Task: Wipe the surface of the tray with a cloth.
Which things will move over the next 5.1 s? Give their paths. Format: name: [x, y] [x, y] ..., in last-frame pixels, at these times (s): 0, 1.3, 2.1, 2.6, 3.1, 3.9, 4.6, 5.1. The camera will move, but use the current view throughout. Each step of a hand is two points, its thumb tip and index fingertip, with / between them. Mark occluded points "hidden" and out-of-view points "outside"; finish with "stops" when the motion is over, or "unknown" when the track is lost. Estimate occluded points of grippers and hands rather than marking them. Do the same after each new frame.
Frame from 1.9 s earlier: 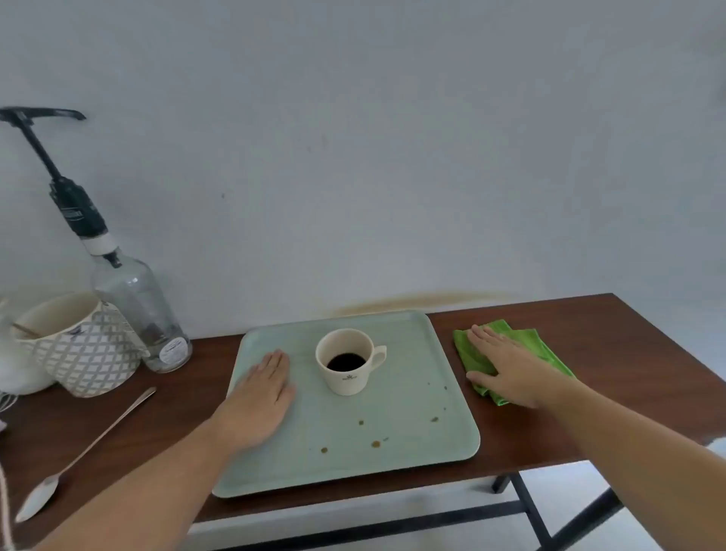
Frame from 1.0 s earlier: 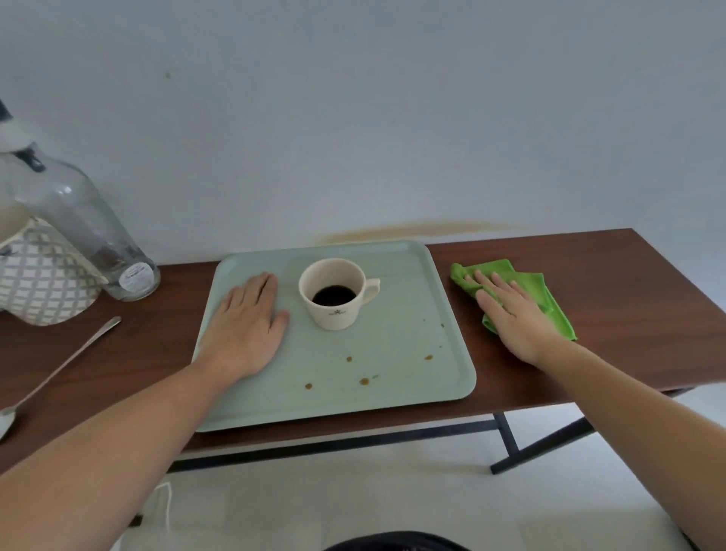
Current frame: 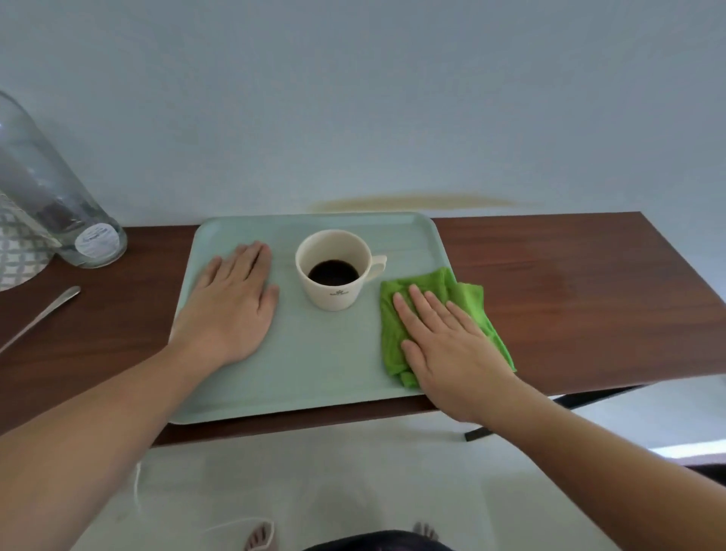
green cloth: [440, 324] [422, 342] [401, 303] [422, 327] [420, 253] [449, 271] [517, 267] [510, 265]
left hand: [270, 284]/[262, 246] [272, 280]/[263, 241] [272, 280]/[265, 241] [272, 279]/[264, 241] [271, 281]/[266, 243] [269, 280]/[265, 245] [254, 308]/[244, 270] [194, 332]/[174, 341]
right hand: [409, 337]/[401, 291] [369, 359]/[373, 302] [358, 318]/[356, 271] [375, 345]/[377, 292] [380, 266]/[380, 228] [407, 274]/[409, 241] [467, 267]/[478, 242] [431, 322]/[467, 328]

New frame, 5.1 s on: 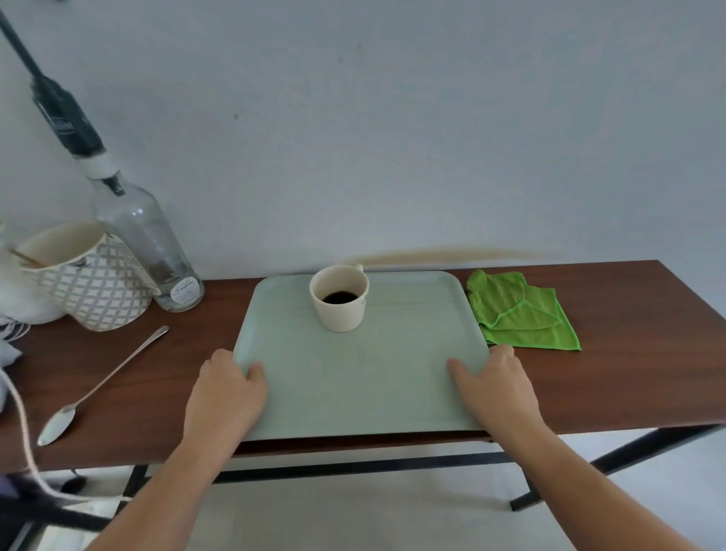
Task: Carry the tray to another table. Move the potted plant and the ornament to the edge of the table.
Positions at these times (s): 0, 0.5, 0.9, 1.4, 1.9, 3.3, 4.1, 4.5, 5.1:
pale green tray: [361, 353] [368, 372] [432, 420] outside outside outside outside stops
cream cup of coffee: [339, 296] [339, 296] [339, 296] [339, 296] [339, 296] [339, 296] [339, 296] outside outside
left hand: [252, 363]/[236, 370] [256, 363]/[233, 368] [320, 383]/[298, 378] [607, 496]/[572, 474] outside outside outside outside outside
right hand: [451, 358]/[485, 364] [491, 379]/[519, 393] [601, 489]/[627, 521] outside outside unknown

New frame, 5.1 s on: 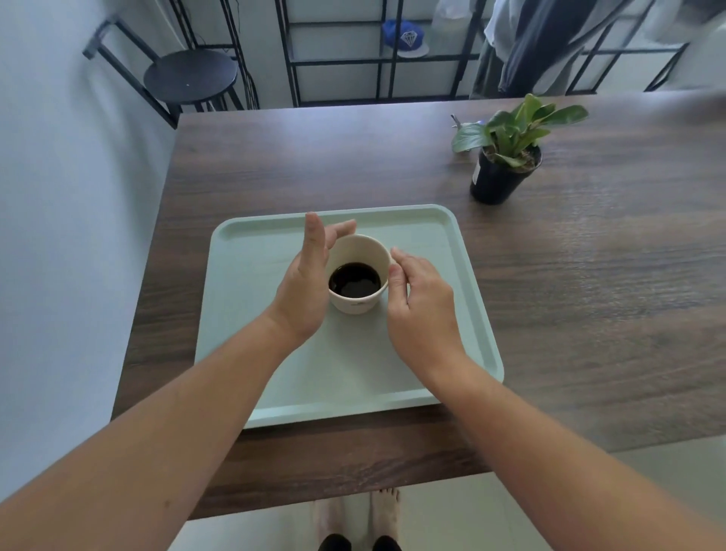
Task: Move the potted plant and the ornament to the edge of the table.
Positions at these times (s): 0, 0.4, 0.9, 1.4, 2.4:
potted plant: [507, 155] [507, 155] [507, 155] [519, 146] [437, 131]
small bird ornament: [459, 136] [459, 136] [459, 136] [469, 136] [295, 152]
left hand: [309, 215]/[356, 224] [293, 175]/[338, 192] [432, 140]/[427, 115] [459, 138]/[475, 108] [278, 144]/[285, 141]
right hand: [395, 265]/[390, 249] [437, 235]/[459, 212] [471, 156]/[538, 135] [480, 158]/[521, 136] [401, 151]/[434, 124]

